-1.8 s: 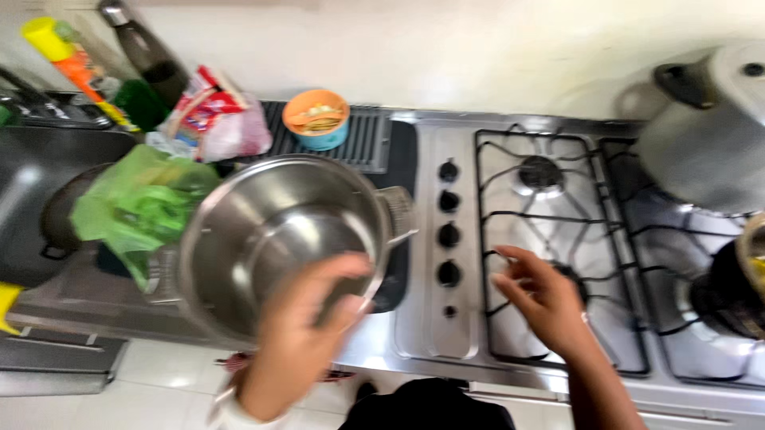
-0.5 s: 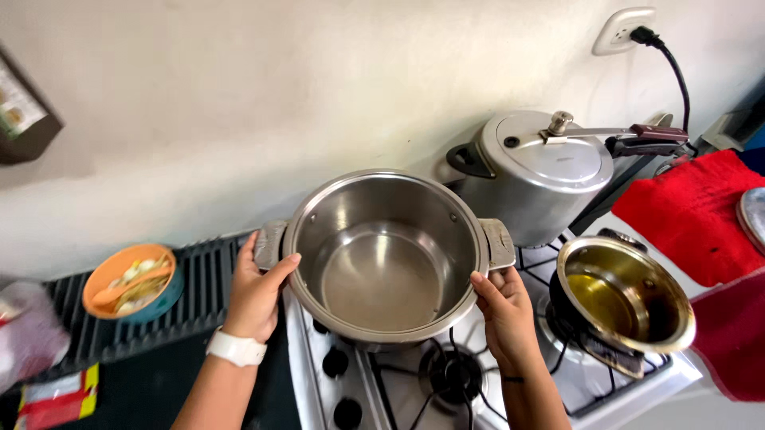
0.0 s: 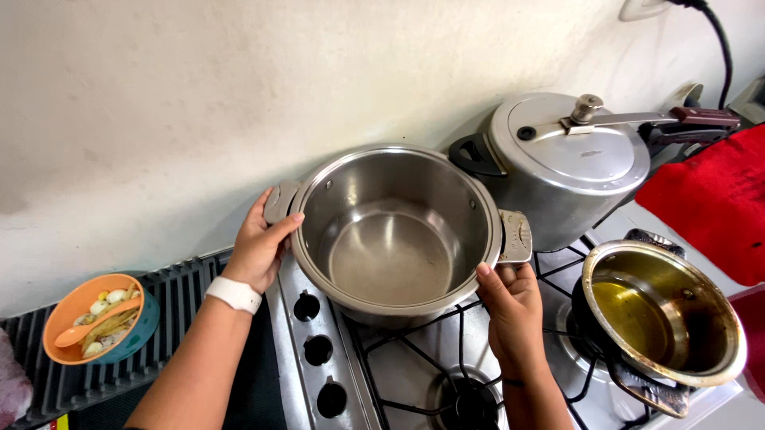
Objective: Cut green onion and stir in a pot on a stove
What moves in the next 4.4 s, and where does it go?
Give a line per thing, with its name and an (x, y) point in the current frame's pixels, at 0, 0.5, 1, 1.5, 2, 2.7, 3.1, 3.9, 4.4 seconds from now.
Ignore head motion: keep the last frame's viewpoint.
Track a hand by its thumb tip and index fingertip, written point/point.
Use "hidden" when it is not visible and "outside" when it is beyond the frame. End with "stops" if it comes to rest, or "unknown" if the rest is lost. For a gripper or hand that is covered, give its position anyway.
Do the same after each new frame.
left hand: (298, 216)/(278, 187) (299, 202)/(274, 183) (282, 257)/(273, 246) outside outside outside outside outside outside
right hand: (483, 268)/(496, 243) (474, 263)/(495, 243) (485, 282)/(501, 259) outside/(364, 404) outside outside outside outside outside

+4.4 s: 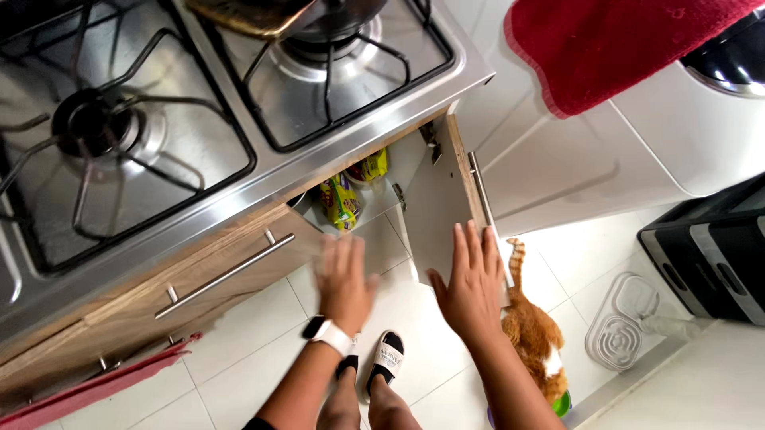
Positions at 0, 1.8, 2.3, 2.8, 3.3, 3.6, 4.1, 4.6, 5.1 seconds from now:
wooden cabinet door with bar handle: (452, 197) hidden hidden hidden hidden hidden hidden (423, 237) (375, 212)
wooden cabinet door with bar handle: (215, 284) (142, 399) (160, 390) (176, 383) (178, 396) (187, 386) (221, 359) (210, 315) (216, 293)
clear bottle of cooking oil: hidden (243, 255) (258, 257) (239, 389) outside outside outside stops
left hand: (375, 278)/(359, 241) (246, 421)/(206, 412) unknown
right hand: (428, 274)/(456, 227) (277, 293)/(269, 270) (270, 260)/(264, 257) (210, 385)/(185, 368) unknown

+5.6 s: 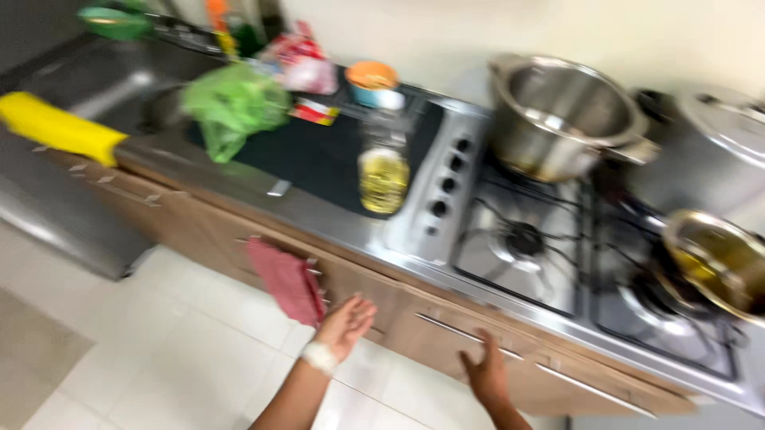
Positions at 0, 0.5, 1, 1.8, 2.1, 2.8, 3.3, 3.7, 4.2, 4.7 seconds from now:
left hand: (357, 299)/(360, 298) outside outside outside outside outside outside outside outside outside
right hand: (462, 349)/(480, 328) (111, 294)/(109, 285) outside outside outside outside outside outside outside outside

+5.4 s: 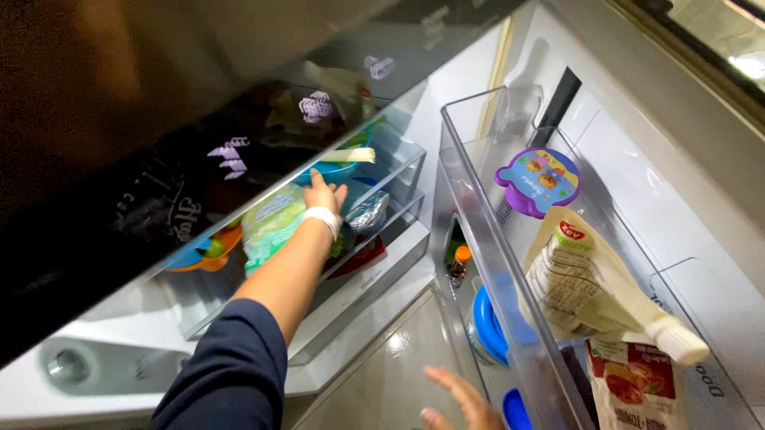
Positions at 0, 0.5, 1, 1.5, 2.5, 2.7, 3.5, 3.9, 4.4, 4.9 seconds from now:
blue plastic bowl with vegetables: (331, 165) (365, 162) (349, 229) (331, 291) outside outside (317, 399) (345, 248) (354, 170) (359, 161)
thick green onion stalk: (348, 155) (367, 184) (353, 269) outside outside outside outside outside outside outside
left hand: (312, 172)/(319, 182) (340, 201)/(330, 194) (345, 295)/(330, 280) (332, 369)/(325, 365) outside outside outside (298, 301)/(293, 299) (341, 199)/(331, 200) (347, 180)/(331, 195)
right hand: (426, 413)/(430, 370) (415, 427)/(414, 382) (411, 353)/(422, 319) (427, 390)/(432, 372) (410, 389)/(419, 370) (410, 402)/(423, 399) (424, 382)/(422, 371) (433, 389)/(429, 376) (435, 403)/(430, 391) (444, 416)/(437, 402)

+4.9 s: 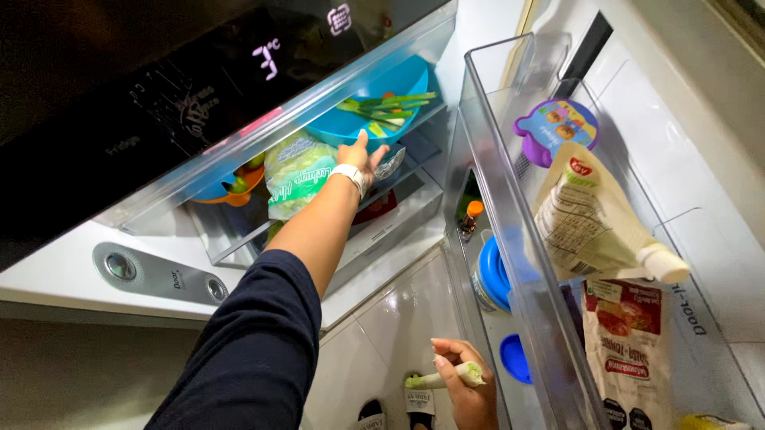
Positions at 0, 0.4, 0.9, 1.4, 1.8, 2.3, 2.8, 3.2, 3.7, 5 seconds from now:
blue plastic bowl with vegetables: (374, 110) (359, 111) stops
thick green onion stalk: (445, 377) (445, 373) (425, 364) (416, 340) (453, 375) outside outside outside outside (429, 353)
left hand: (360, 132)/(344, 146) (391, 205)/(373, 179) (403, 399)/(405, 385) (404, 393)/(404, 364) (408, 413)/(422, 377) outside outside outside outside (396, 407)/(395, 379)
right hand: (438, 357)/(433, 345) (439, 355)/(434, 341) (429, 344)/(429, 323) (409, 359)/(414, 341) (429, 397)/(443, 369) outside outside outside outside outside

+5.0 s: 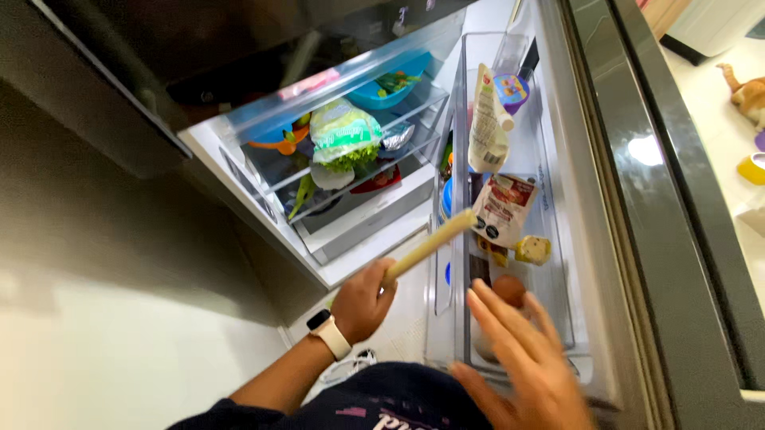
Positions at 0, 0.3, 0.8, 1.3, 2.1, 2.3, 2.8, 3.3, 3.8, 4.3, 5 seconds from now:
steel refrigerator door: (580, 203) (583, 212) (539, 203) (457, 172) (437, 128) (437, 128) hidden hidden hidden hidden hidden
thick green onion stalk: (421, 251) (427, 254) (386, 231) (304, 214) (572, 151) (614, 112) (660, 37) outside outside outside hidden
left hand: (393, 283)/(395, 267) (397, 291)/(398, 272) (364, 275)/(363, 240) (259, 268)/(256, 224) (522, 172)/(557, 138) (576, 134)/(596, 107) (646, 50)/(650, 30) outside outside outside outside
right hand: (456, 369)/(475, 298) (601, 406)/(610, 361) (593, 397)/(618, 320) (363, 355)/(368, 273) (635, 174)/(635, 133) (687, 123)/(706, 75) (676, 28)/(695, 0) outside outside outside outside

